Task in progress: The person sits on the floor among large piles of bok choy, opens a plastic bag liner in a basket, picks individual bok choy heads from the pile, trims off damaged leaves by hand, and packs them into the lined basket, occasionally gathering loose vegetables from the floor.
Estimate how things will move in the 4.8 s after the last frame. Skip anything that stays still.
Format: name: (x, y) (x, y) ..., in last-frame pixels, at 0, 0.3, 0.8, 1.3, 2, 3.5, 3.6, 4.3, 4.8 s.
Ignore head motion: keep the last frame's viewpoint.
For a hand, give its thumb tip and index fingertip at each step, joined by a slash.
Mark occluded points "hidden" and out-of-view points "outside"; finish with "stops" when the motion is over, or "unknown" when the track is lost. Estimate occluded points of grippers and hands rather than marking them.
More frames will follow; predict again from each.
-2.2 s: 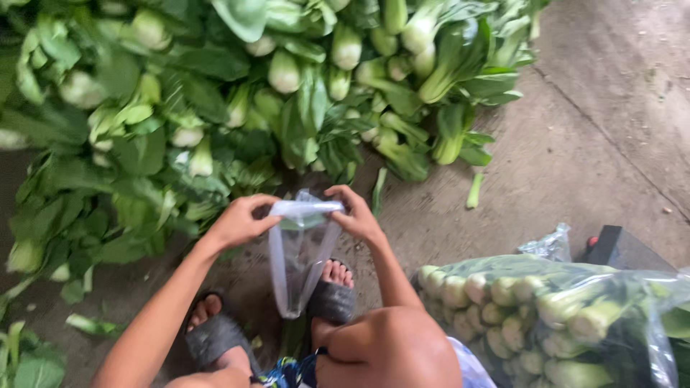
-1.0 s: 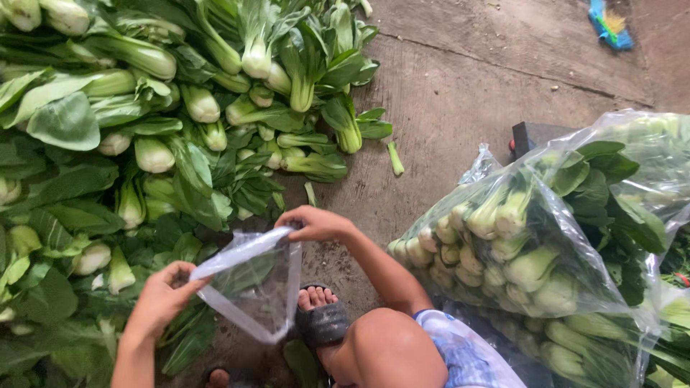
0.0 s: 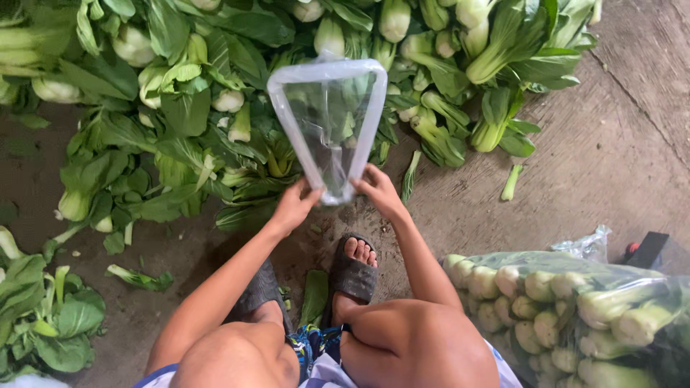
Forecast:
clear plastic bag with rolled rim: (329, 127) (331, 170) (324, 229) (333, 231) stops
armful of loose bok choy: hidden hidden hidden (238, 158) (215, 146) (216, 155) (217, 153) (213, 184) (155, 127)
left hand: (323, 189)/(324, 179) (315, 221)/(314, 223) (316, 281)/(305, 294) (208, 167)/(145, 147) (149, 137)/(151, 134) (176, 151)/(195, 146) (179, 151)/(200, 146) (164, 204)/(184, 189) (150, 195)/(146, 172)
right hand: (349, 177)/(348, 164) (362, 220)/(359, 218) (370, 262)/(374, 268) (365, 182)/(374, 173) (262, 117)/(265, 121) (250, 124)/(233, 138) (251, 123)/(234, 137) (260, 176)/(247, 189) (223, 84)/(221, 82)

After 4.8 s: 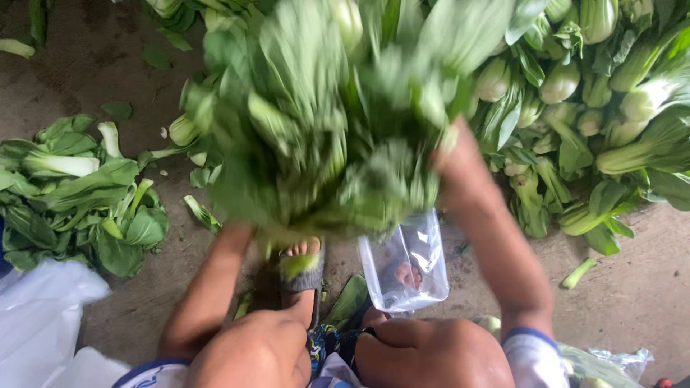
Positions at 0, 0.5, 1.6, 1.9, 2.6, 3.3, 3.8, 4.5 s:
armful of loose bok choy: (329, 124) (341, 175) (341, 175) hidden hidden hidden hidden hidden
slender bok choy head: hidden hidden (255, 182) (319, 227) hidden hidden hidden hidden
bok choy head: hidden hidden (595, 264) (463, 259) (379, 227) (374, 244) (342, 219) (357, 270)
bok choy head: (493, 79) (493, 79) (493, 79) (493, 79) (493, 79) (380, 237) (354, 229) (374, 275)
bok choy head: (561, 82) (561, 82) (561, 82) (561, 82) (561, 82) (561, 82) (587, 146) (487, 285)
left hand: (280, 173)/(280, 148) (261, 166)/(238, 150) (253, 199)/(240, 186) (340, 235)/(343, 208) (400, 233)/(395, 224) (403, 268)/(410, 221) (359, 233)/(369, 210) (381, 261)/(383, 259)
right hand: (422, 117)/(408, 109) (433, 74)/(453, 53) (624, 269)/(646, 246) (444, 246)/(462, 221) (455, 151)/(478, 135) (548, 143)/(550, 138) (577, 177)/(618, 167) (469, 275)/(481, 256)

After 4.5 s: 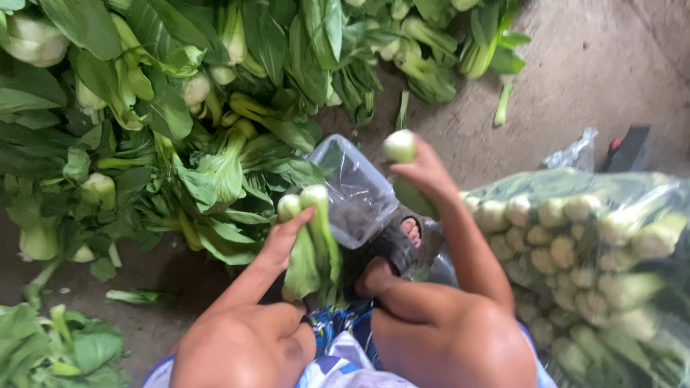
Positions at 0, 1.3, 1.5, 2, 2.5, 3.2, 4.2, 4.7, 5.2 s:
clear plastic bag with rolled rim: (350, 192) (350, 192) (350, 192) (354, 191) (364, 194) (376, 173) stops
bok choy head: (295, 232) (351, 202) (352, 202) (363, 203) stops
bok choy head: (319, 221) (362, 187) (366, 187) (376, 186) stops
bok choy head: (408, 167) (385, 183) (385, 182) (380, 150) stops
bok choy head: (480, 52) (480, 52) (480, 52) (480, 52) (480, 52) (480, 52) (303, 201) (301, 173) (276, 177)
bok choy head: hidden hidden hidden hidden hidden hidden outside (391, 146) (341, 143)
left hand: (309, 209)/(314, 204) (336, 169)/(341, 165) (328, 173)/(319, 168) (329, 179)/(315, 179) (327, 175)/(317, 171) (319, 219)/(311, 209) (366, 210)/(359, 180) (354, 178)/(362, 153) (324, 181)/(334, 158)
right hand: (391, 167)/(393, 142) (362, 162)/(370, 150) (366, 164)/(377, 148) (368, 160)/(378, 128) (374, 160)/(377, 147) (450, 80)/(459, 63) outside (399, 154)/(398, 124) outside

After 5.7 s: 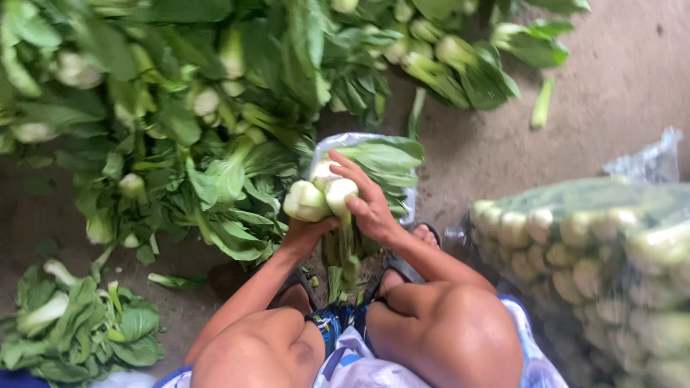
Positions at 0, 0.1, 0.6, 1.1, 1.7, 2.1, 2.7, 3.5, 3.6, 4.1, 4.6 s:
clear plastic bag with rolled rim: (369, 176) (369, 176) (369, 176) (369, 176) (364, 173) (366, 173) (368, 173) (375, 169) (375, 169) (379, 174) (393, 175)
bok choy head: (306, 203) (309, 206) (262, 215) (320, 209) (384, 197) (385, 201) (387, 182) hidden hidden hidden hidden
bok choy head: (326, 176) (330, 177) (288, 191) (340, 190) (402, 174) (406, 177) (401, 149) hidden hidden hidden hidden
bok choy head: (342, 198) (343, 202) (301, 209) (359, 215) (408, 189) (411, 191) (406, 163) hidden hidden hidden hidden
left hand: (340, 222)/(331, 195) (342, 231)/(333, 200) (306, 235)/(295, 204) (339, 237)/(326, 177) (380, 205)/(393, 163) (387, 212)/(403, 172) (408, 180)/(391, 136) (409, 162)/(407, 133) (402, 153)/(407, 123) (348, 159)/(335, 148) (357, 155)/(343, 154)
right hand: (348, 201)/(330, 167) (356, 204)/(332, 173) (346, 223)/(348, 170) (420, 173)/(429, 163) (420, 182)/(423, 195) (418, 174)/(415, 169) (416, 141)/(405, 154) (425, 134)/(420, 131) (414, 147)/(413, 136) (408, 152)/(415, 132) (418, 141)/(422, 131)

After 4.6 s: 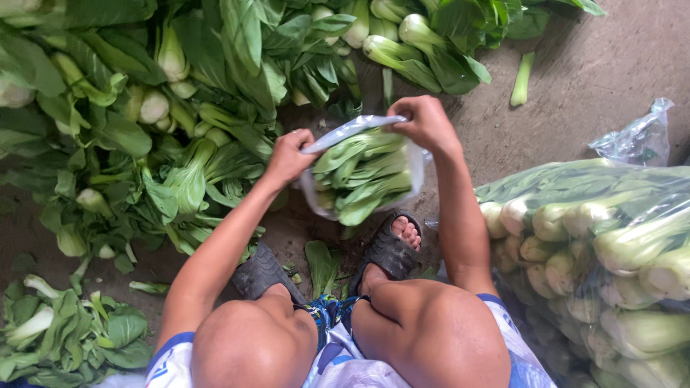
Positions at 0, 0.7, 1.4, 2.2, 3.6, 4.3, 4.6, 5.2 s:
clear plastic bag with rolled rim: (362, 168) (358, 150) stops
small bok choy head: hidden hidden (202, 243) (187, 238) (85, 325) (172, 275) (153, 247) (140, 268)
small bok choy head: hidden hidden hidden (215, 124) (113, 298) (186, 266) (153, 241) (122, 264)
small bok choy head: hidden hidden hidden hidden (176, 180) (167, 216) (164, 229) (155, 248)
small bok choy head: hidden hidden hidden hidden hidden (184, 247) (142, 232) (130, 237)
left hand: (325, 148)/(310, 147) (249, 123)/(237, 118) (229, 238)/(197, 219) (194, 225)/(191, 229) (111, 310)/(114, 280) (182, 270)/(193, 255) (143, 263)/(155, 231) (142, 284)/(147, 236)
right hand: (386, 130)/(390, 119) (353, 150)/(357, 118) (221, 148)/(225, 142) (221, 126)/(214, 112) (150, 200)/(165, 187) (183, 259)/(165, 232) (150, 245)/(133, 213) (134, 272)/(113, 214)

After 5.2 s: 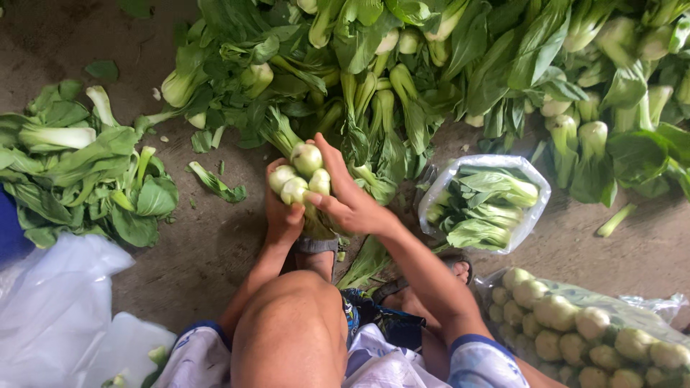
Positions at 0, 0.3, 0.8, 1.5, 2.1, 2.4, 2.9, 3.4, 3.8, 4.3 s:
clear plastic bag with rolled rim: (483, 203) (483, 203) (483, 203) (484, 212) (488, 217) (484, 220) (493, 226) stops
small bok choy head: (294, 192) (290, 216) (358, 208) (442, 237) (441, 234) (440, 234) hidden hidden hidden hidden
small bok choy head: (282, 178) (286, 194) (362, 186) hidden hidden hidden hidden hidden hidden hidden
small bok choy head: (319, 183) (324, 204) (394, 211) hidden hidden hidden hidden hidden hidden hidden
small bok choy head: (306, 160) (320, 175) (397, 178) hidden hidden hidden hidden hidden hidden hidden
left hand: (295, 208)/(287, 160) (291, 235)/(295, 160) (333, 221)/(354, 153) (422, 224)/(418, 222) (431, 250)/(426, 228) (428, 252)/(422, 244) (435, 232)/(426, 234) (444, 250)/(433, 239) (442, 239)/(431, 247) (476, 187)/(484, 177)
right hand: (308, 197)/(317, 133) (309, 233)/(326, 140) (369, 238)/(390, 159) (443, 254)/(458, 215) (434, 250)/(454, 215) (439, 243)/(453, 215) (446, 239)/(456, 215) stops

